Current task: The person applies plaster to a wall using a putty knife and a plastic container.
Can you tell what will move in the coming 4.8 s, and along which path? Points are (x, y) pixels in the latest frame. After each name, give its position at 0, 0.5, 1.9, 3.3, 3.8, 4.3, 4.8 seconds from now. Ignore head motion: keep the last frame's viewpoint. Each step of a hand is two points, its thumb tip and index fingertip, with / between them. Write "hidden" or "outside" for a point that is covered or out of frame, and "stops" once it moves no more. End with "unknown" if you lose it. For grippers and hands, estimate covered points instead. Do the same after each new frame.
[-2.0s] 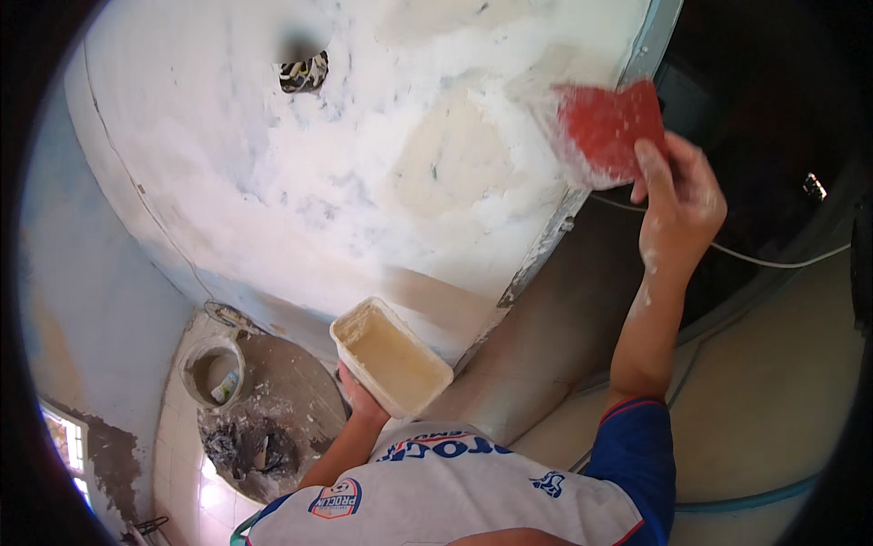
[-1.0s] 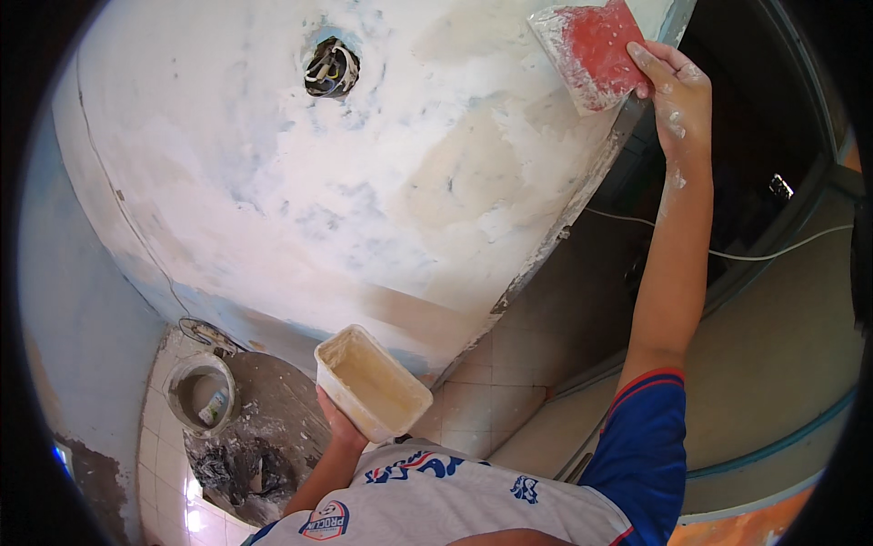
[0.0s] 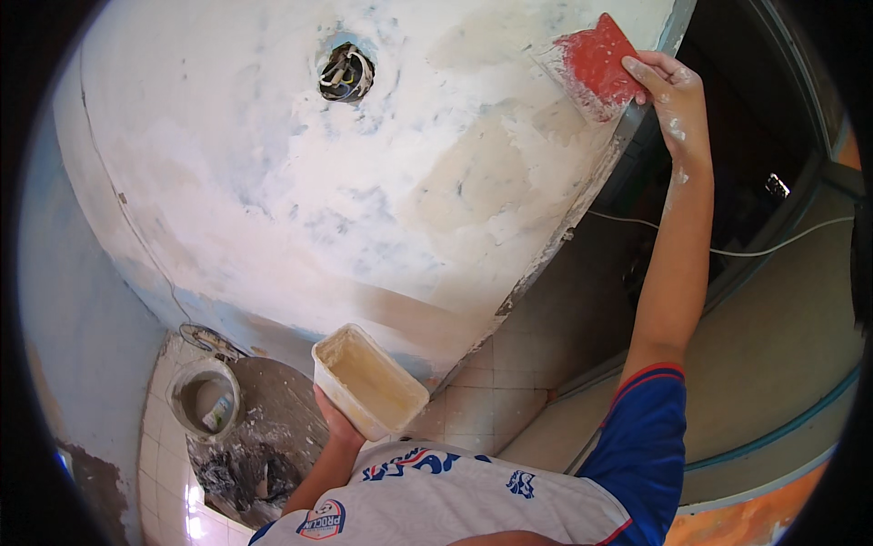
red putty knife: (595, 64) (589, 41) (588, 40) (578, 62) (579, 59) (597, 47) (606, 50)
right hand: (628, 61)/(623, 58) (621, 38)/(617, 36) (609, 28)/(607, 24) (607, 51)/(606, 50) (605, 55)/(604, 53) (634, 43)/(631, 41) (636, 47)/(635, 45)

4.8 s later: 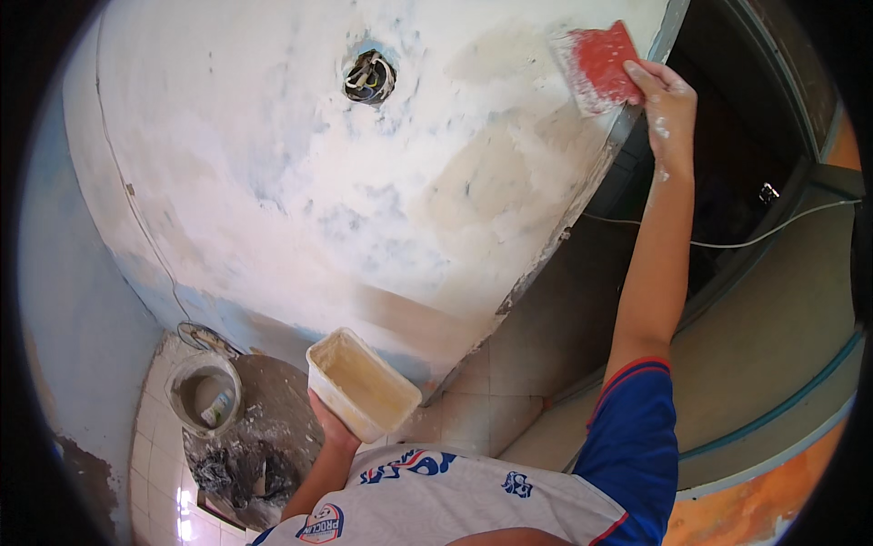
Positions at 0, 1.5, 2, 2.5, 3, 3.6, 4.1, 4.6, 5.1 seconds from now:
red putty knife: (600, 66) (597, 71) (577, 81) (601, 80) (586, 86) (612, 78) (623, 89) (472, 317) (459, 330)
white rectangular plastic plaster container: (363, 385) hidden hidden hidden (362, 385) (370, 378) (378, 365) (400, 337) (437, 329)
right hand: (627, 63)/(626, 60) (622, 71)/(625, 69) (605, 82)/(607, 78) (627, 81)/(630, 79) (612, 86)/(612, 81) (640, 83)/(642, 78) (646, 100)/(653, 93) (511, 326)/(507, 318) (497, 345)/(486, 339)

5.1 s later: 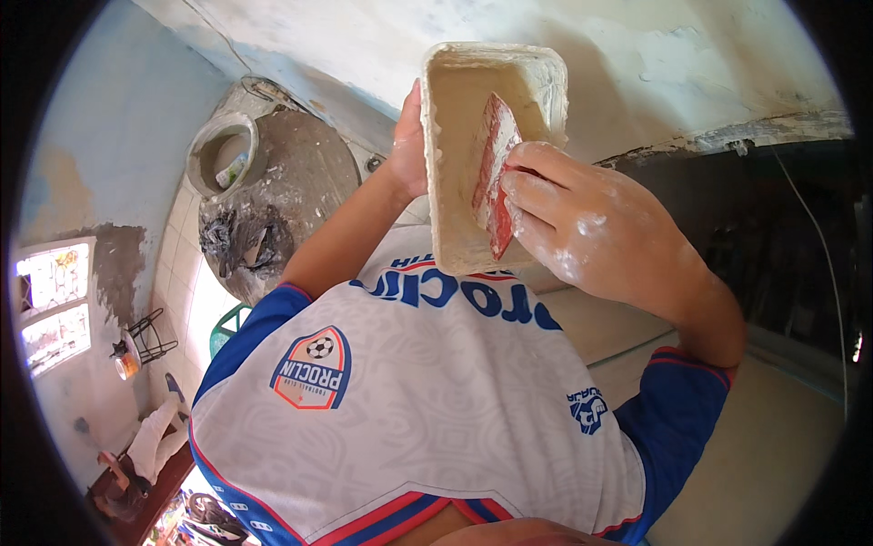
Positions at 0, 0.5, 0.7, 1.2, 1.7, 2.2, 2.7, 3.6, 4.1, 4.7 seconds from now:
red putty knife: (496, 175) (473, 168) (470, 176) (477, 159) (539, 129) (703, 87) hidden hidden hidden hidden
white rectangular plastic plaster container: (488, 147) (484, 138) (485, 138) (462, 129) (466, 115) (470, 116) (470, 125) (480, 133) hidden hidden
left hand: (416, 79)/(486, 84) (407, 77)/(485, 82) (404, 86)/(479, 91) (384, 87)/(461, 82) (389, 83)/(458, 83) (386, 87)/(455, 77) (393, 93)/(459, 85) (403, 96)/(469, 90) unknown
right hand: (543, 233)/(530, 213) (517, 203)/(494, 186) (518, 206)/(496, 191) (532, 187)/(525, 171) (597, 169)/(601, 156) (762, 144)/(793, 137) unknown

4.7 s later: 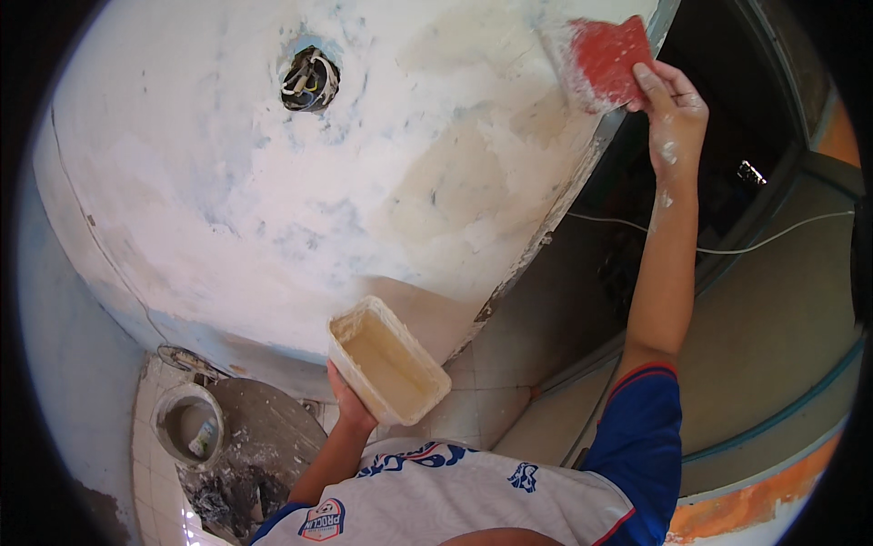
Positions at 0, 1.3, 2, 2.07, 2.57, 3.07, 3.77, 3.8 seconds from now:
red putty knife: (600, 63) (580, 64) (578, 68) (588, 63) (604, 76) (415, 378) (572, 117) (576, 104)
white rectangular plastic plaster container: hidden hidden hidden hidden (395, 358) (379, 365) stops
right hand: (632, 69)/(630, 60) (615, 59)/(613, 55) (604, 65)/(604, 60) (624, 62)/(622, 56) (647, 79)/(643, 69) (465, 384)/(446, 371) (602, 132)/(603, 121) (610, 116)/(610, 105)

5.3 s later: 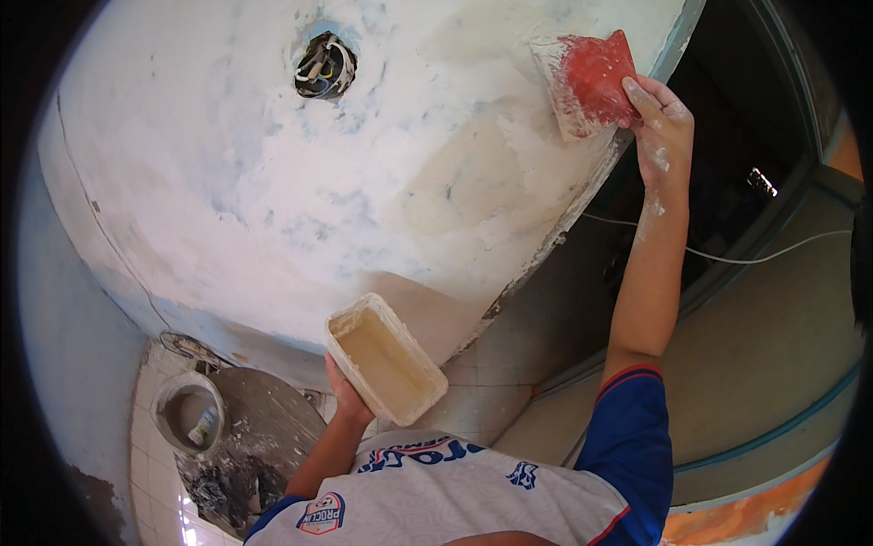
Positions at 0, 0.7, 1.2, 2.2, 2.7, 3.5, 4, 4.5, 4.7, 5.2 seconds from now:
red putty knife: (589, 83) (586, 81) (586, 76) (593, 63) (628, 55) (609, 52) (577, 75) (589, 80) (589, 83) (584, 76)
right hand: (628, 82)/(624, 77) (631, 81)/(626, 75) (625, 74)/(623, 65) (642, 60)/(637, 54) (668, 62)/(665, 56) (643, 61)/(643, 55) (625, 75)/(623, 70) (629, 79)/(624, 76) stops

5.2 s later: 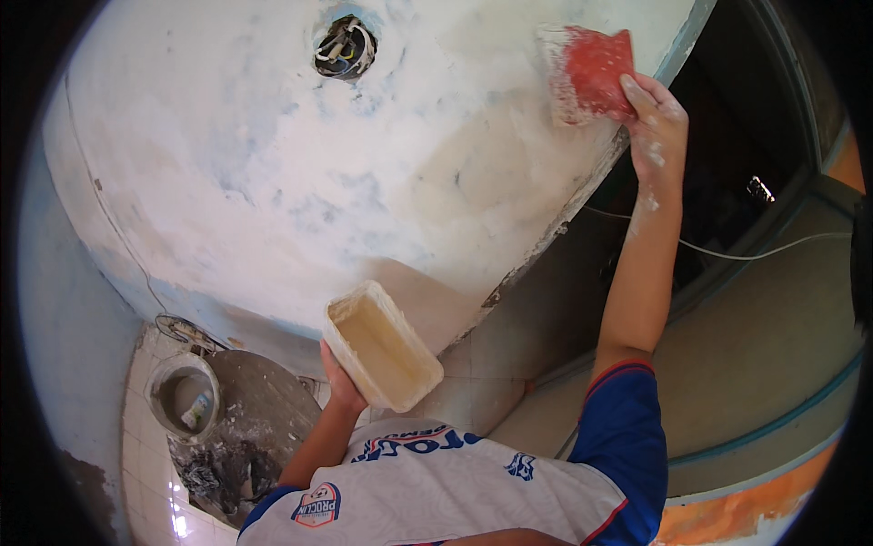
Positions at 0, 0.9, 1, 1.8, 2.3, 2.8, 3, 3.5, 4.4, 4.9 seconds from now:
red putty knife: (589, 74) (583, 84) (609, 72) (643, 69) (595, 75) (621, 61) (603, 68) (607, 65) (621, 38) (584, 67)
right hand: (633, 82)/(628, 77) (631, 83)/(628, 76) (639, 77)/(637, 69) (673, 86)/(675, 78) (640, 79)/(642, 70) (656, 64)/(654, 57) (642, 64)/(640, 59) (642, 65)/(639, 60) (652, 49)/(652, 41) (626, 60)/(626, 50)

